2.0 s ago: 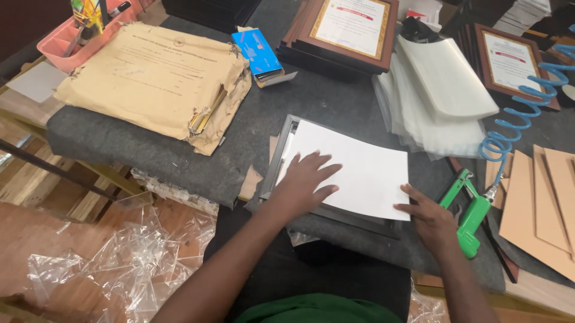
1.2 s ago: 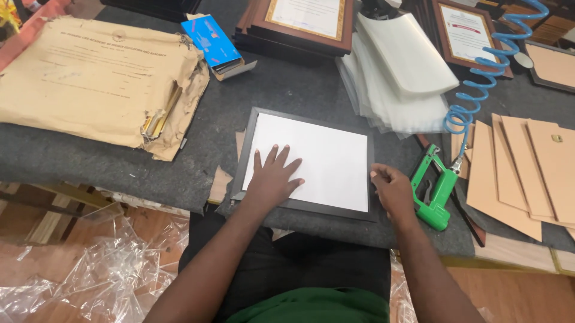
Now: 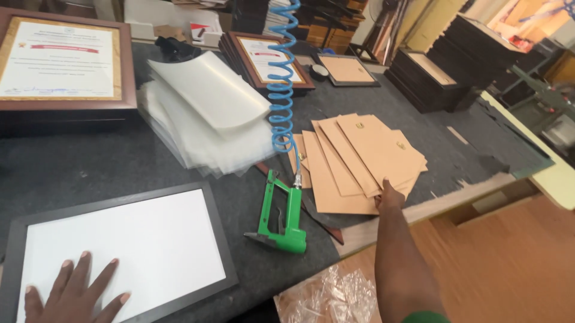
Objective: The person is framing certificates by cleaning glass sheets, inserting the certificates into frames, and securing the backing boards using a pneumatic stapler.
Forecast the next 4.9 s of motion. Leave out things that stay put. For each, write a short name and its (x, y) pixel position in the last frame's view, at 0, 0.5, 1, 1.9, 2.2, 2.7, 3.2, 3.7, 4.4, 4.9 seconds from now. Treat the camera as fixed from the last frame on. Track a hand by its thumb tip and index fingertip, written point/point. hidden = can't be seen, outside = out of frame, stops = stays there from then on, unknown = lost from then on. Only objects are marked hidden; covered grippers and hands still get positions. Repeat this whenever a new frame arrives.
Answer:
white certificate sheet: (124, 256) (124, 256) (124, 256) (124, 256) (126, 266) (131, 287) (136, 316) (150, 304) hidden hidden
brown picture frame with black back: (121, 258) (121, 258) (121, 258) (121, 258) (121, 258) (128, 265) outside outside (149, 273) (161, 272)
tan backing board with brass hanger: (377, 151) (379, 147) (352, 137) outside outside outside hidden hidden outside outside
green pneumatic stapler with blue coiled hose: (280, 215) (280, 215) (280, 215) (280, 215) (280, 215) (280, 215) (280, 215) (281, 216) (282, 217) (299, 224)
left hand: (136, 281)/(125, 245) (128, 301)/(111, 266) (130, 288)/(114, 256) (25, 303)/(10, 281) (62, 295)/(32, 271) (52, 300)/(17, 286) outside outside (81, 291)/(53, 291) (102, 305)/(78, 292)
right hand: (385, 177)/(382, 187) (400, 178)/(398, 177) (410, 175)/(407, 171) (221, 225)/(224, 207) (216, 236)/(225, 224) (215, 244)/(235, 229) (238, 233)/(257, 235) (239, 230)/(260, 223) (289, 211)/(309, 209) (307, 218)/(308, 202)

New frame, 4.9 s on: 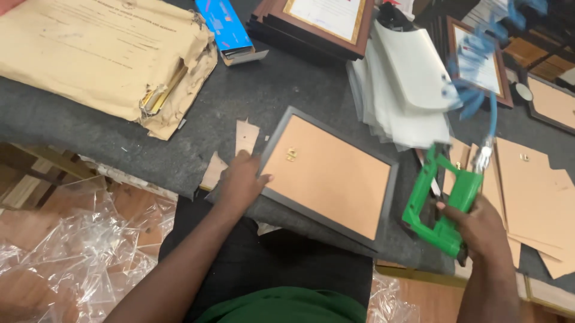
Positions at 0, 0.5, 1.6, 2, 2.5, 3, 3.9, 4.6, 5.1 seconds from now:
brown picture frame with black back: (325, 178) (328, 171) (329, 173) (329, 170) (329, 169) (323, 177) (341, 205) (343, 189) (343, 189)
tan backing board with brass hanger: (326, 177) (331, 171) (332, 175) (331, 171) (330, 170) (324, 176) (341, 205) (343, 189) (343, 189)
green pneumatic stapler with blue coiled hose: (441, 205) (300, 158) (305, 139) (296, 144) (315, 109) (357, 150) (331, 140) (305, 163) (295, 198)
left hand: (272, 178)/(262, 162) (268, 179)/(263, 161) (269, 180)/(263, 162) (270, 178)/(265, 160) (268, 180)/(274, 163) (277, 146)/(272, 133) (277, 176)/(277, 168) (276, 175)/(261, 161) (265, 203)/(253, 180)
right hand: (442, 207)/(447, 195) (305, 170)/(310, 152) (312, 151)/(317, 135) (305, 158)/(309, 138) (318, 122)/(328, 102) (360, 157)/(370, 143) (332, 160)/(351, 143) (368, 179)/(352, 202) (350, 194)/(351, 218)

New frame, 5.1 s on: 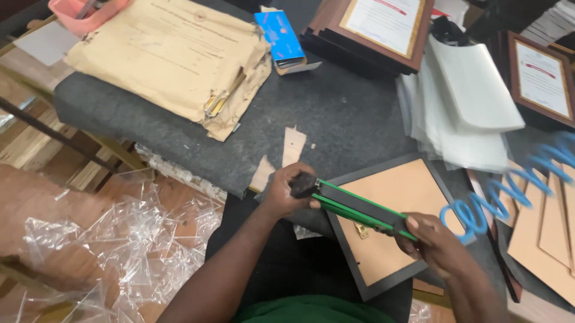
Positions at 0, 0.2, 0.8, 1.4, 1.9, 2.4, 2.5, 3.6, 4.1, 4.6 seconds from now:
green pneumatic stapler with blue coiled hose: (355, 207) (355, 207) (346, 183) (345, 173) (343, 177) (344, 179) (344, 179) (344, 186) (336, 187) (335, 186)
small strip of staples: (236, 127) (236, 127) (236, 127) (236, 127) (236, 127) (234, 119) (236, 119) (314, 122) (337, 174) hidden
left hand: (322, 206)/(313, 182) (312, 196)/(306, 174) (312, 179)/(306, 165) (321, 177)/(319, 164) (321, 178)/(322, 165) (321, 179)/(322, 164) (321, 179)/(323, 163) (317, 183)/(313, 164) stops
right hand: (410, 213)/(406, 239) (428, 223)/(438, 254) (320, 38)/(315, 36) (247, 99)/(257, 92) (236, 120)/(233, 105) (238, 112)/(236, 104) (240, 107)/(237, 101) (320, 129)/(324, 120) (345, 180)/(347, 172) (338, 178)/(338, 167)

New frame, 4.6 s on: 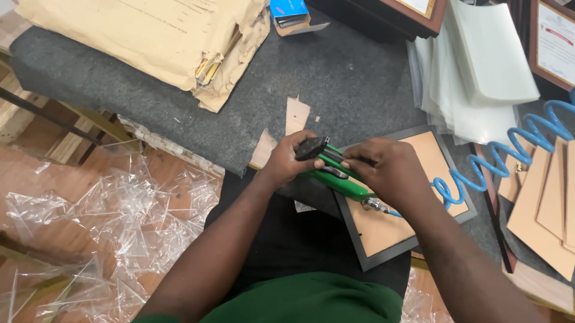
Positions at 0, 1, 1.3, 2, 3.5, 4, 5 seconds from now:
brown picture frame with black back: (402, 195) (402, 195) (402, 195) (402, 195) (390, 199) (385, 197) (374, 193)
tan backing board with brass hanger: (402, 195) (402, 195) (402, 195) (402, 195) (390, 199) (385, 197) (374, 193)
green pneumatic stapler with blue coiled hose: (340, 172) (344, 174) (361, 197) (452, 176) (445, 129) (471, 120) (516, 222)
left hand: (323, 166)/(319, 151) (318, 166)/(314, 149) (334, 185)/(331, 165) (378, 163)/(405, 173) (334, 166)/(352, 155) (340, 163)/(345, 159) (366, 142)/(378, 136)
right hand: (346, 166)/(345, 154) (431, 209)/(420, 230) (415, 219)/(399, 241) (422, 214)/(418, 196) (439, 142)/(460, 129) (459, 132)/(479, 123) (516, 233)/(529, 224)

